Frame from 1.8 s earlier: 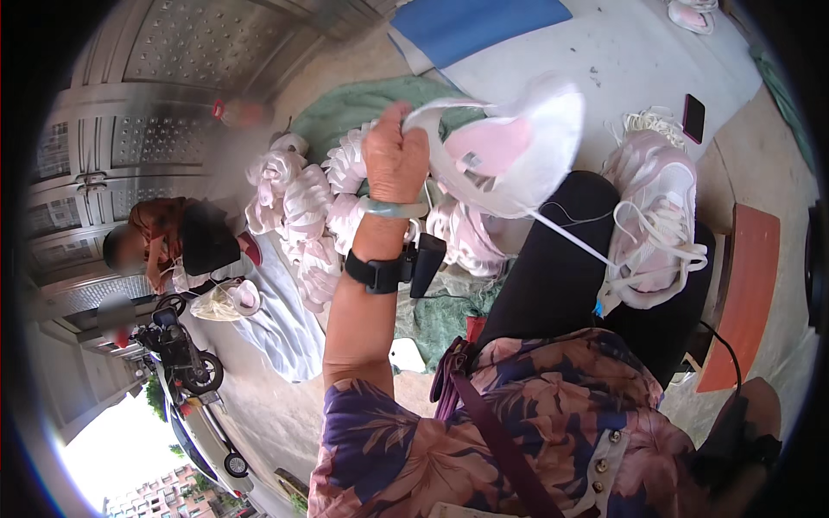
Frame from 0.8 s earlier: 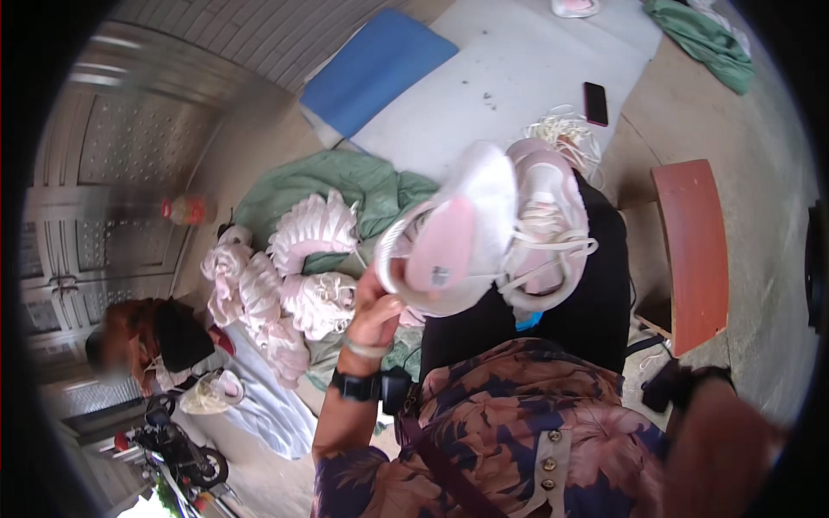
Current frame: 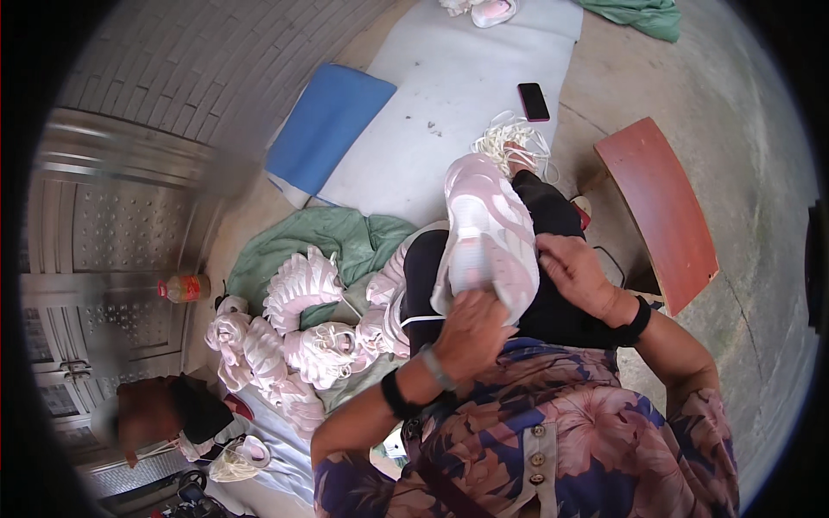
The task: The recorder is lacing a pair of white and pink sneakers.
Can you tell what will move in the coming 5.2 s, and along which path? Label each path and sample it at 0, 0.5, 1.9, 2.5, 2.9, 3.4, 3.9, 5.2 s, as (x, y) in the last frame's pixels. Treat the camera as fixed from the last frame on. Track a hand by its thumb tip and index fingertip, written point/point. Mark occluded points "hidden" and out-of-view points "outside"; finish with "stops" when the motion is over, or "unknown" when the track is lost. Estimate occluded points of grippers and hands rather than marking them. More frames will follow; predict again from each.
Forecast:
white and pink sneaker upper: (488, 249) (494, 246) (497, 219) (509, 245) stops
flat white shoelace: hidden hidden (527, 172) (519, 147) hidden hidden hidden (545, 145)
left hand: (507, 326)/(502, 299) (473, 302)/(459, 280) (540, 254)/(533, 226) (542, 263)/(534, 226) (535, 225)/(523, 193) (455, 263)/(446, 262) (469, 284)/(460, 273) (437, 300)/(430, 313)
right hand: (541, 263)/(542, 233) (521, 285)/(523, 251) (533, 185)/(533, 179) (531, 144)/(535, 149) (547, 206)/(548, 214) (566, 194)/(558, 188) (489, 223)/(471, 205) (560, 158)/(562, 155)

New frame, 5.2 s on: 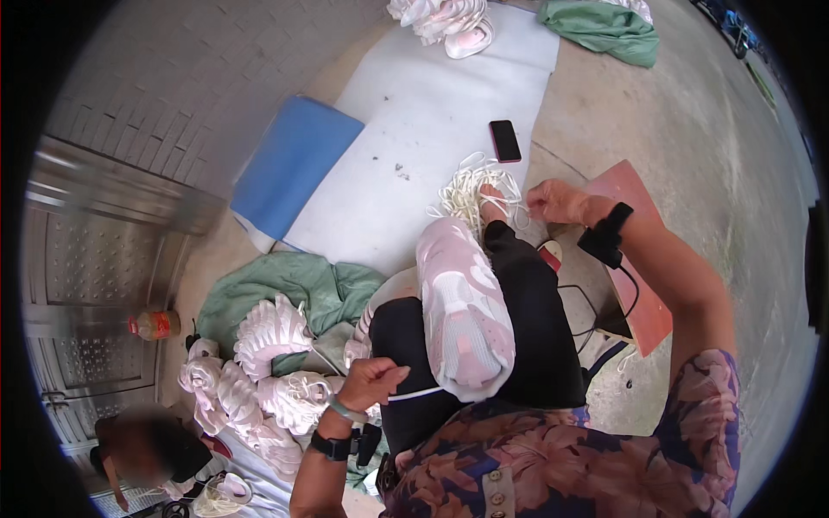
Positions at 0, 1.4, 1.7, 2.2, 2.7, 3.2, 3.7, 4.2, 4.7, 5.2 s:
flat white shoelace: (516, 202) (483, 179) (485, 166) (511, 286) (465, 268) (460, 328) (466, 321) (467, 315) (472, 336) (494, 313)
left hand: (406, 372)/(400, 384) (426, 349)/(411, 374) (429, 342)/(411, 363) (484, 334)/(474, 332) (387, 314)/(386, 315) (404, 370)/(405, 368) (395, 374)/(395, 374) (444, 360)/(438, 359) (466, 335)/(464, 332) (444, 343)/(444, 343)
right hand: (531, 216)/(532, 211) (496, 157)/(489, 155) (518, 127)/(513, 130) (557, 248)/(552, 242) (549, 242)/(535, 225) (521, 289)/(520, 291) (523, 292)/(529, 264) (494, 344)/(491, 304) (487, 350)/(476, 336) (545, 281)/(549, 288)

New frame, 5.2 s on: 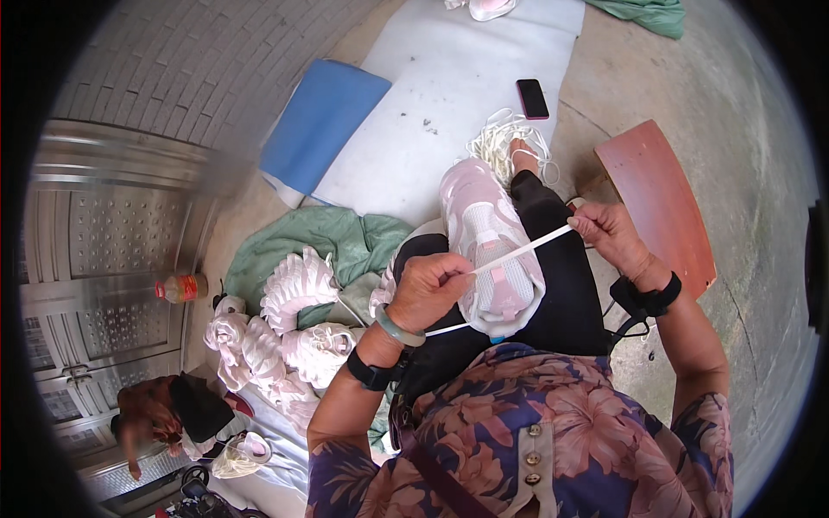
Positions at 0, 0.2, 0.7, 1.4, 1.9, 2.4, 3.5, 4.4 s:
flat white shoelace: (521, 250) (525, 257) (511, 241) (502, 242) (499, 244) (499, 247) (499, 249) (488, 245)
left hand: (469, 279)/(469, 279) (491, 275)/(491, 273) (498, 245)/(499, 234) (489, 249)/(481, 243) (488, 248)/(480, 242) (488, 247)/(479, 240) (489, 265)/(482, 251) (427, 250)/(426, 254)
right hand: (572, 221)/(576, 230) (564, 229)/(560, 215) (521, 239)/(520, 237) (522, 235)/(519, 237) (515, 238)/(513, 236) (512, 243)/(513, 240) (510, 246)/(508, 243) (526, 264)/(527, 238)

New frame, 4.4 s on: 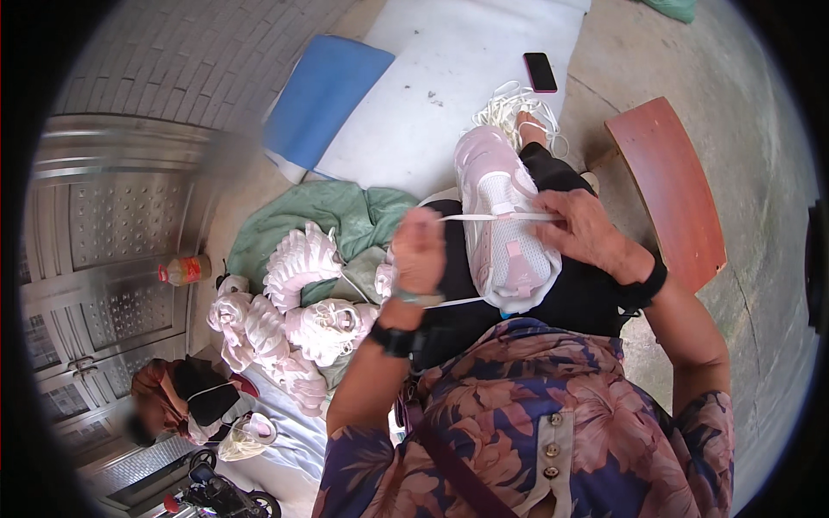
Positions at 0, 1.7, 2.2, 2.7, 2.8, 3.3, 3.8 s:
flat white shoelace: (495, 216) (507, 202) (501, 202) (498, 217) (498, 217) (519, 204) (509, 208)
left hand: (432, 220)/(431, 224) (152, 263)/(149, 253) (106, 337)/(106, 327) (256, 302)/(256, 306) (327, 300)/(323, 303) (505, 248)/(504, 239) (502, 246)/(502, 237)

